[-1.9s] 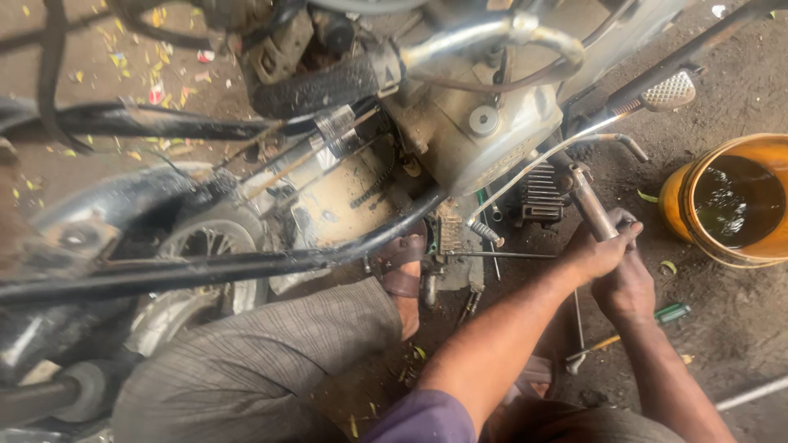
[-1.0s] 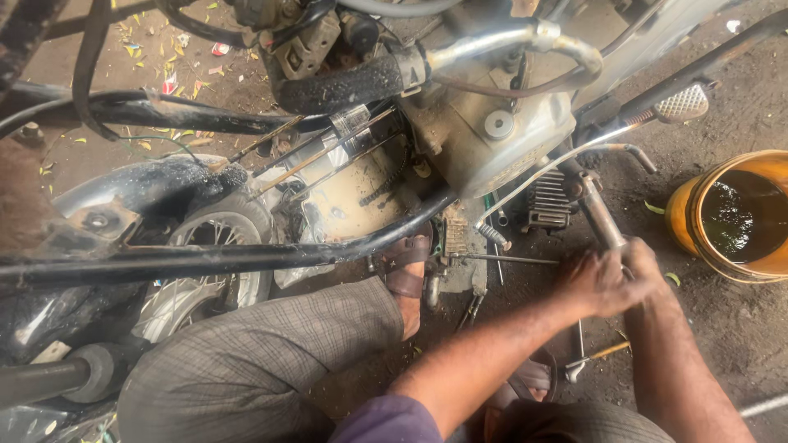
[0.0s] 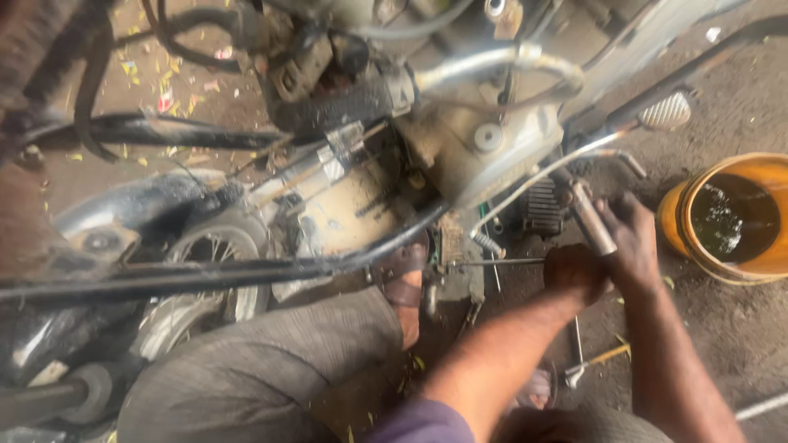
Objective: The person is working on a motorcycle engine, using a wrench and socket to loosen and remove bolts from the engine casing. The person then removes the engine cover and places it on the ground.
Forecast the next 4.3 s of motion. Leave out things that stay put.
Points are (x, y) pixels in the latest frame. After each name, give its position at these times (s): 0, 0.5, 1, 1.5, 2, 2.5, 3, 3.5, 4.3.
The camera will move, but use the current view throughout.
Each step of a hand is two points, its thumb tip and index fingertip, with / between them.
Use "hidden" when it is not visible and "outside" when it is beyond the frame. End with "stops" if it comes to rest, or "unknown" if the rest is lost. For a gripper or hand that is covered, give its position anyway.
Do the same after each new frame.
left hand: (599, 270)/(594, 266) (614, 238)/(601, 244) (655, 285)/(632, 254) (600, 268)/(598, 262) (640, 248)/(628, 261) (639, 312)/(625, 281) (600, 265)/(592, 268) (639, 311)/(619, 280) (585, 269)/(576, 273)
right hand: (597, 202)/(602, 214) (618, 235)/(600, 239) (613, 224)/(603, 222) (604, 217)/(606, 217) (623, 241)/(602, 243) (604, 208)/(601, 207) (633, 251)/(627, 252) (613, 223)/(607, 219) (616, 283)/(604, 280)

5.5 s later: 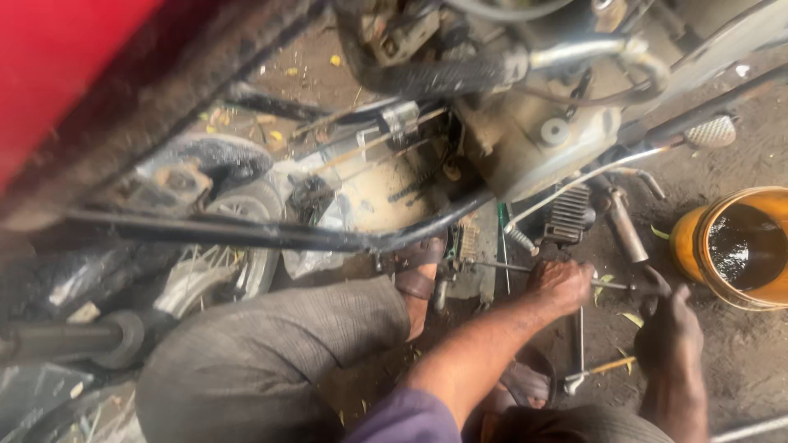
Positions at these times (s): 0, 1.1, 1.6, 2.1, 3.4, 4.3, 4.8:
T-handle socket wrench: (548, 274) (520, 340) (462, 357) (470, 352) (459, 380) stops
engine cylinder head: (464, 245) (464, 245) (464, 245) (464, 245) (420, 238) (450, 356) (453, 411)
left hand: (582, 277)/(582, 277) (533, 353)/(532, 348) (468, 351)/(466, 344) (475, 343)/(475, 332) (430, 266)/(406, 254) (395, 373)/(409, 353) (383, 387)/(395, 360)
right hand: (674, 285)/(652, 277) (595, 285)/(602, 266) (532, 280)/(548, 282) (558, 252)/(557, 249) unknown

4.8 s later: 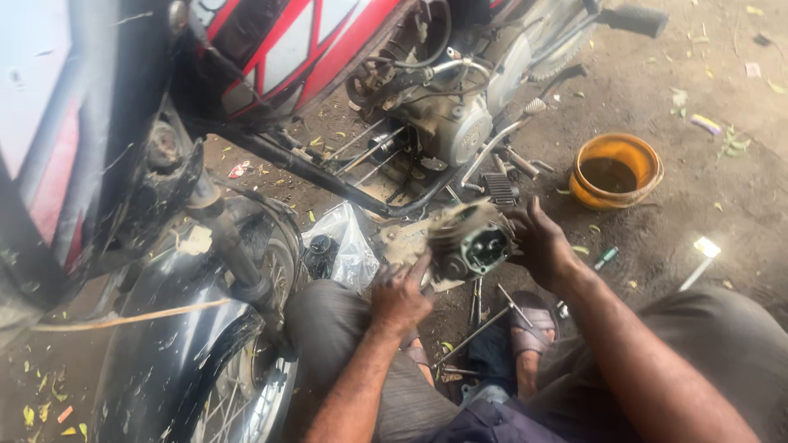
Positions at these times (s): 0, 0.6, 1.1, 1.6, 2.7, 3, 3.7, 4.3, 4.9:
engine cylinder head: (469, 244) (463, 244) (477, 242) (458, 253) (454, 273) (453, 269) (452, 275) (459, 278) (458, 273)
offset ring spanner: (544, 257) (544, 257) (544, 257) (544, 257) (603, 220) (538, 279) (492, 290) (496, 287) (510, 244)
left hand: (429, 285)/(428, 253) (428, 290)/(420, 257) (448, 289)/(433, 258) (436, 289)/(430, 271) (434, 272)/(434, 259) (437, 275)/(436, 251) (443, 280)/(433, 268) (445, 274)/(439, 278) (439, 276)/(431, 273)
right hand: (538, 201)/(503, 213) (493, 211)/(493, 222) (511, 221)/(506, 213) (621, 178)/(620, 182) (589, 220)/(578, 224) (519, 264)/(515, 246) (482, 281)/(477, 273) (489, 290)/(474, 264) (501, 249)/(507, 248)

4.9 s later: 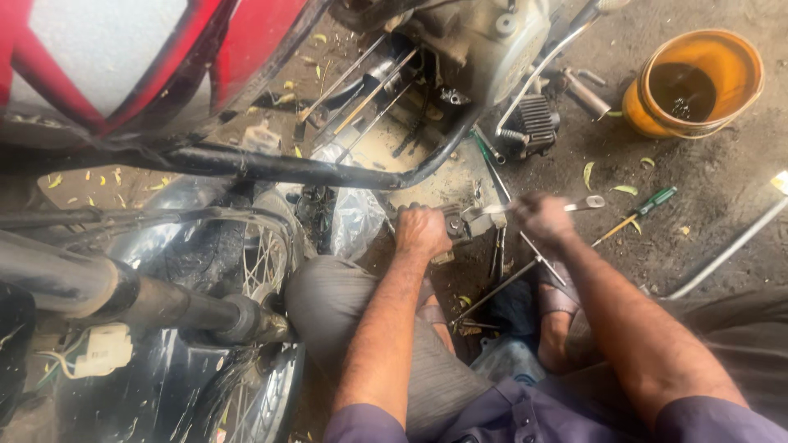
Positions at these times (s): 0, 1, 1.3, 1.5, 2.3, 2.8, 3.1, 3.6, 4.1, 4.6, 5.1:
engine cylinder head: (458, 226) (442, 216) (437, 211) (440, 213) (436, 216) (436, 227) (432, 232) (439, 237) (438, 236) (438, 234) (444, 229)
offset ring spanner: (532, 208) (601, 241) stops
left hand: (438, 236)/(429, 231) (429, 192)/(426, 191) (425, 193)/(422, 196) (425, 193)/(423, 195) (422, 193)/(419, 193) (414, 223)/(401, 216) (414, 232)/(403, 223) (415, 227)/(400, 225) (414, 230)/(403, 224) (410, 225)/(395, 229) (405, 224)/(390, 230)
right hand: (515, 206)/(519, 202) (445, 226)/(445, 206) (440, 220)/(442, 210) (442, 219)/(448, 213) (434, 225)/(435, 210) (471, 188)/(463, 185) (376, 182)/(367, 181) (486, 216)/(480, 212) (457, 235)/(452, 226) (456, 231)/(452, 223) (479, 227)/(474, 222)

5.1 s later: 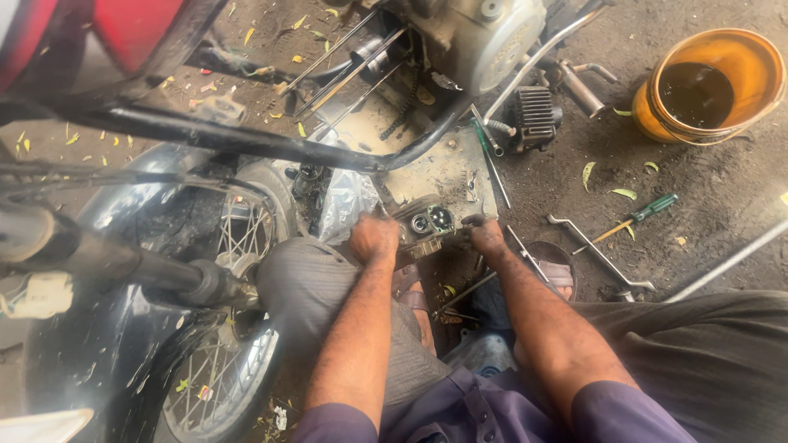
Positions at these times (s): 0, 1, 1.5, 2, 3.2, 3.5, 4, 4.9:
engine cylinder head: (428, 226) (463, 228) (452, 204) (426, 214) (418, 195) (436, 193) (448, 202) (446, 206)
offset ring spanner: (598, 253) (598, 253) (598, 253) (598, 253) (584, 231) (506, 218) (472, 222) (475, 227)
left hand: (386, 217)/(373, 221) (398, 206)/(397, 211) (433, 209)/(423, 166) (416, 212)/(424, 206) (421, 190)/(388, 166) (449, 220)/(412, 164) (444, 210)/(425, 175) (433, 233)/(431, 175)
right hand: (466, 228)/(463, 222) (497, 208)/(475, 209) (452, 204)/(488, 177) (432, 241)/(416, 177) (569, 224)/(575, 212) (482, 189)/(480, 164) (469, 200)/(477, 189) (465, 205)/(466, 180)

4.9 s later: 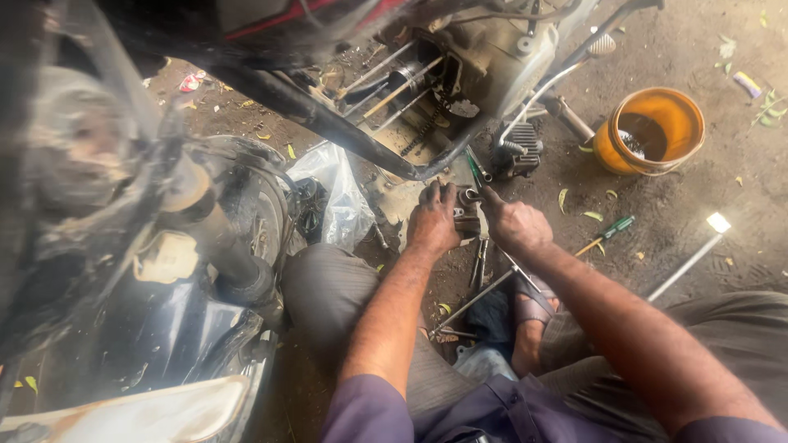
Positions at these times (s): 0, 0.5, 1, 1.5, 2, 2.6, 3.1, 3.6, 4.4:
engine cylinder head: (464, 212) (461, 212) (440, 239) (445, 243) (442, 240) (443, 237) (452, 227) (450, 233) (457, 238)
offset ring spanner: (511, 224) (533, 200) (540, 230) (493, 203) (484, 189) (492, 179) (524, 237) (515, 245) (516, 249)
left hand: (451, 238)/(450, 182) (432, 231)/(456, 182) (436, 230)/(448, 197) (432, 242)/(449, 209) (431, 242)/(450, 212) (435, 235)/(452, 205) (447, 227)/(462, 193) (445, 237)/(442, 198) (482, 217)/(452, 200)
right hand: (489, 208)/(486, 186) (509, 204)/(497, 186) (528, 236)/(527, 236) (474, 217)/(478, 208) (460, 202)/(464, 202) (470, 191)/(468, 181) (509, 253)/(505, 237) (503, 258)/(493, 239) (505, 264)/(497, 236)

